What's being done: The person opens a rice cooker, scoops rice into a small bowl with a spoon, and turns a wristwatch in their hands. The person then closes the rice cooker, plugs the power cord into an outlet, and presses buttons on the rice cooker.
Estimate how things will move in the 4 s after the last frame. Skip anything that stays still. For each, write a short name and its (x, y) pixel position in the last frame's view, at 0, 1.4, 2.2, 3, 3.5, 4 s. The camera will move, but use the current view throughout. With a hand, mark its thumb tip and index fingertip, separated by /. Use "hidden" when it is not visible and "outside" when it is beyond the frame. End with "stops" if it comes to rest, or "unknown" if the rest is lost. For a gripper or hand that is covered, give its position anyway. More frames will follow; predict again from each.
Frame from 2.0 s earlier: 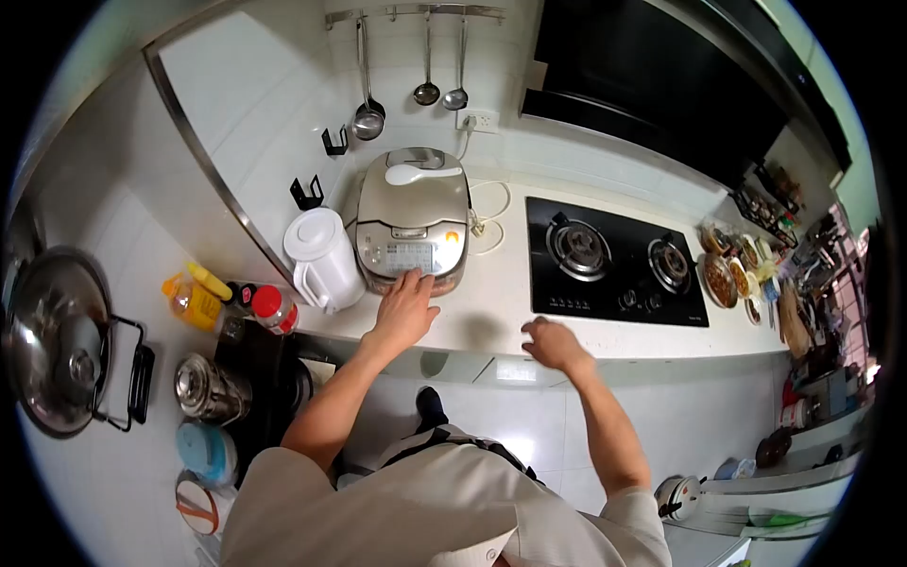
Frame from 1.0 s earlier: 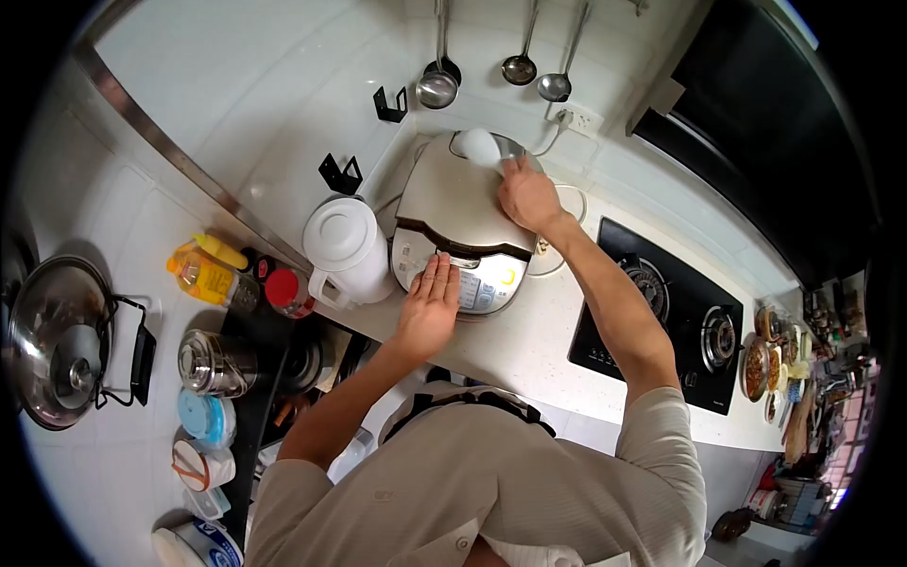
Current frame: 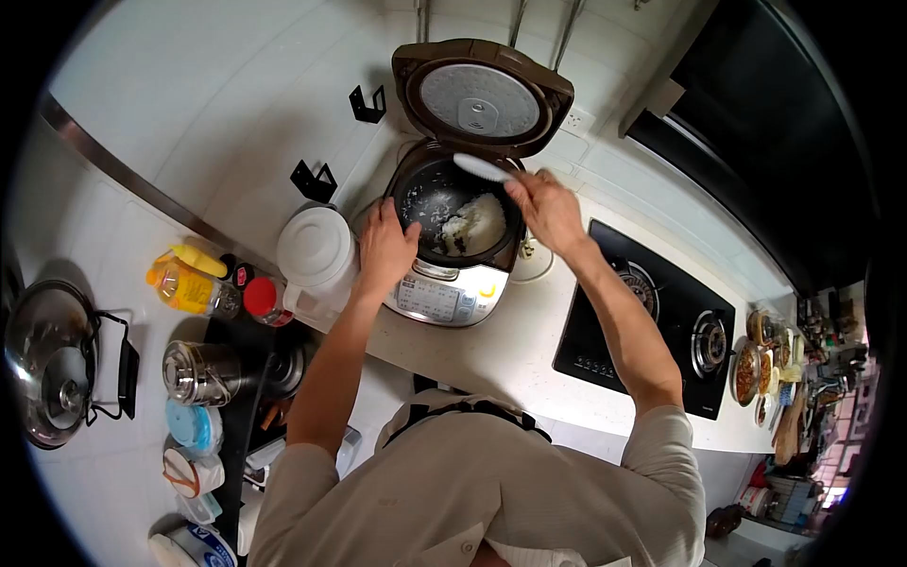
white rice paddle: (490, 170) (515, 222) (457, 242) (481, 257) (445, 244) (455, 259)
left hand: (414, 225)/(391, 198) (430, 262)/(400, 228) stops
right hand: (513, 186)/(514, 176) (530, 234)/(535, 231) (480, 250)/(479, 251) (495, 262)/(498, 259) (470, 258)/(468, 249) (478, 282)/(481, 282)

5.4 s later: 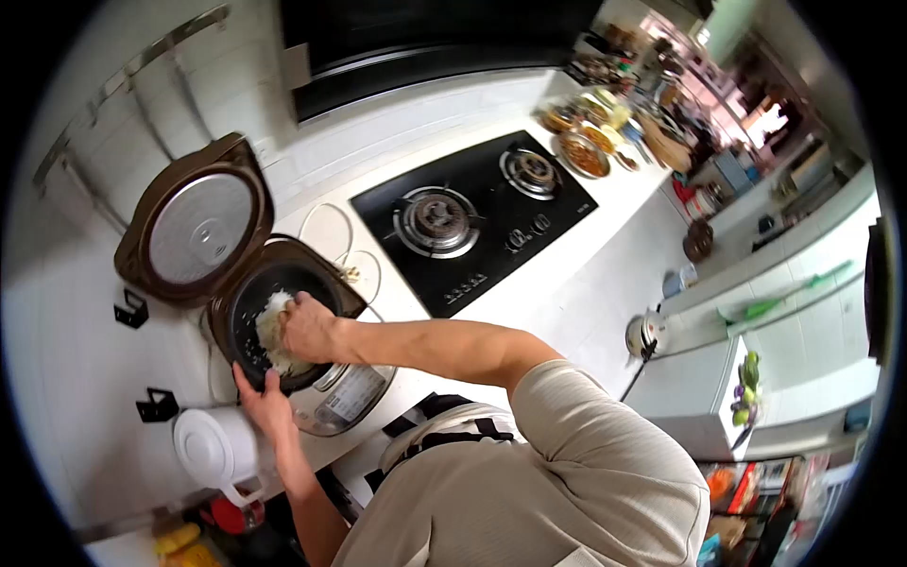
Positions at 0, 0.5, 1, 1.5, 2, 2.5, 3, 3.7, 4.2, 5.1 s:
white rice paddle: (283, 309) (379, 328) (410, 329) hidden hidden hidden hidden hidden hidden hidden
small yellow square bowl: hidden (613, 133) (613, 133) (613, 133) (613, 133) (613, 133) (613, 133) (621, 134) (637, 136) (657, 256)
left hand: (271, 372)/(241, 361) (265, 368)/(234, 359) (432, 330)/(416, 318) (606, 308)/(601, 298) (644, 260)/(637, 256) (661, 213)/(656, 210) (645, 197)/(639, 194) (655, 192)/(648, 190) (655, 182)/(648, 179) (665, 265)/(652, 265)
right hand: (304, 343)/(303, 336) (399, 334)/(395, 320) (546, 332)/(542, 324) (624, 352)/(622, 347) (651, 294)/(648, 293) (670, 206)/(668, 208) (630, 144)/(631, 148) (628, 144)/(626, 144) (645, 141)/(643, 143) (654, 239)/(653, 244)

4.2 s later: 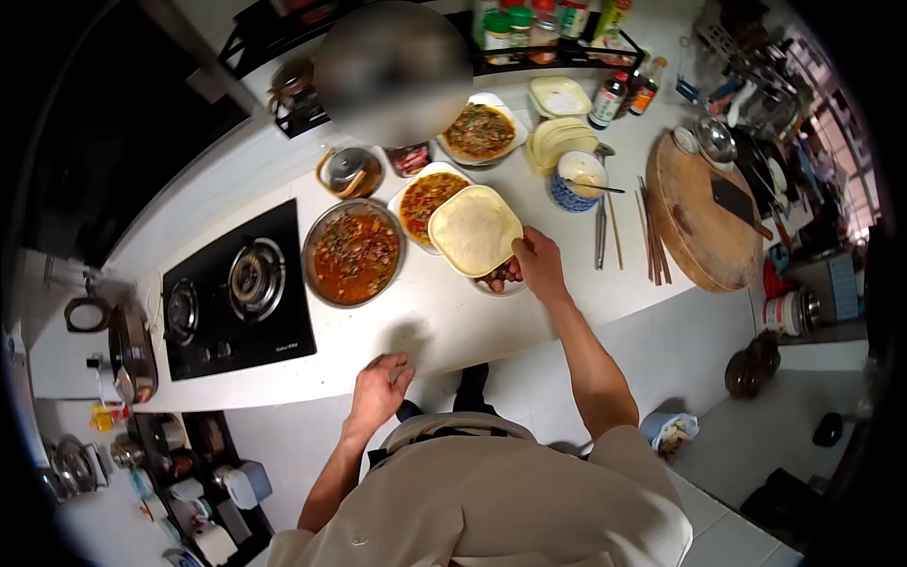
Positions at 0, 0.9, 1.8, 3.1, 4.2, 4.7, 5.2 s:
small yellow square bowl: (475, 231) (219, 468) (126, 446) (100, 379) stops
left hand: (409, 373)/(404, 359) (219, 482)/(222, 469) (133, 460)/(130, 448) (102, 390)/(102, 379) stops
right hand: (518, 242)/(510, 247) (234, 456)/(234, 458) (131, 418)/(136, 417) (109, 349)/(112, 350) (111, 348)/(114, 347) (121, 350)/(123, 349) (120, 344)/(122, 343)

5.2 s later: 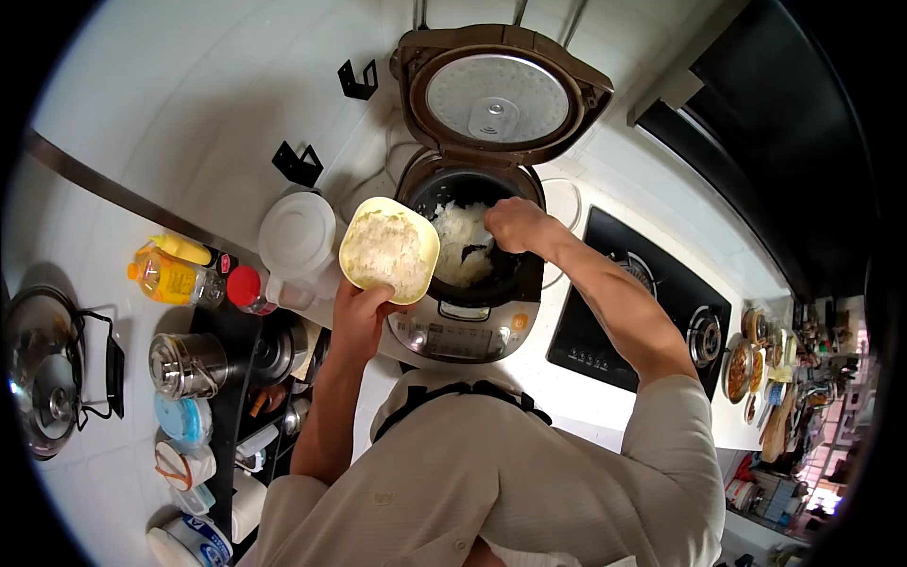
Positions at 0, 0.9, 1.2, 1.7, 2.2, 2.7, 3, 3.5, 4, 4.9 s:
white rice paddle: (482, 228) (480, 231) (484, 221) (459, 236) (462, 252) (484, 211) (459, 209) (463, 209) (509, 216) (478, 219)
small yellow square bowl: (388, 251) (390, 251) (391, 251) (390, 252) (388, 253) (388, 252) (388, 252) (390, 247) (452, 206) (440, 191)
left hand: (387, 287)/(387, 254) (390, 286)/(385, 254) (392, 289)/(389, 258) (392, 288)/(388, 257) (390, 286)/(386, 255) (390, 289)/(387, 257) (390, 288)/(385, 257) (389, 284)/(390, 250) (425, 232)/(424, 184) (420, 215)/(428, 175)
right hand: (505, 233)/(503, 235) (500, 231)/(496, 232) (496, 219)/(500, 218) (475, 240)/(475, 241) (484, 250)/(484, 253) (504, 219)/(502, 218) (481, 219)/(480, 220) (497, 230)/(480, 212) (544, 252)/(537, 230) (522, 237)/(508, 217)

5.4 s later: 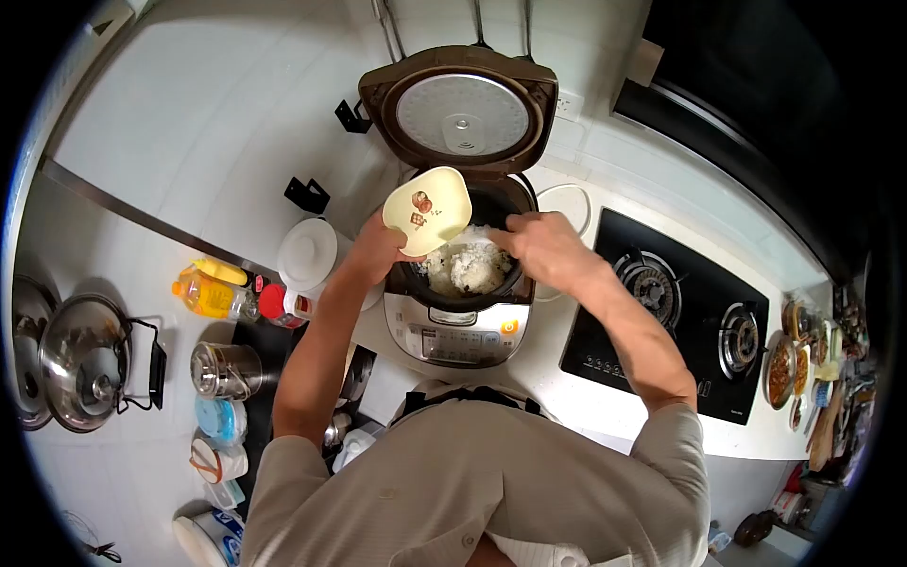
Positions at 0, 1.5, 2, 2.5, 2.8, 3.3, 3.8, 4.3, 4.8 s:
white rice paddle: (479, 234) (588, 283) (658, 352) (560, 365) (556, 346) (556, 346) hidden hidden hidden
small yellow square bowl: (427, 211) (527, 253) (585, 372) (561, 359) (561, 343) (561, 343) hidden hidden hidden
left hand: (406, 241)/(420, 205) (529, 307)/(534, 260) (571, 385)/(580, 370) (550, 384)/(551, 371) (534, 396)/(530, 380) (540, 491)/(533, 490) (634, 497)/(626, 494) (702, 491)/(701, 487) (748, 519)/(746, 514)
right hand: (515, 249)/(507, 242) (608, 335)/(618, 310) (656, 386)/(660, 372) (575, 392)/(575, 382) (569, 413)/(591, 396) (561, 520)/(559, 516) outside/(595, 566) (671, 563)/(669, 562) (705, 558)/(703, 556)

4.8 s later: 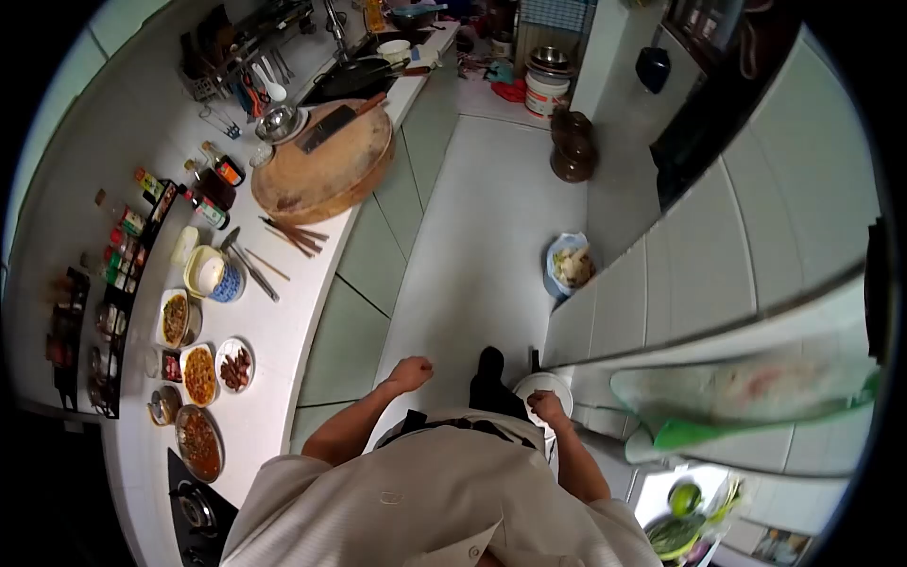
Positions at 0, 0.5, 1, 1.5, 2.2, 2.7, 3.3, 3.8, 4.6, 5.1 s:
black wristwatch: hidden hidden (439, 23) (439, 23) (438, 25) (435, 20) (420, 13) (423, 30) (436, 110) (389, 235)
left hand: (432, 372)/(429, 367) (422, 333)/(421, 337) (454, 168)/(452, 174) (441, 147)/(439, 154) (447, 104)/(445, 112) (431, 63)/(427, 67) (425, 18)/(418, 22) (428, 45)/(417, 46) (443, 98)/(427, 121) (393, 216)/(384, 257)
right hand: (529, 398)/(528, 398) (542, 282)/(541, 288) (555, 219)/(556, 224) (506, 99)/(509, 102) (440, 29)/(444, 25) (433, 21)/(433, 20) (425, 18)/(416, 11) (430, 35)/(413, 29) (428, 112)/(424, 126) (391, 244)/(400, 258)

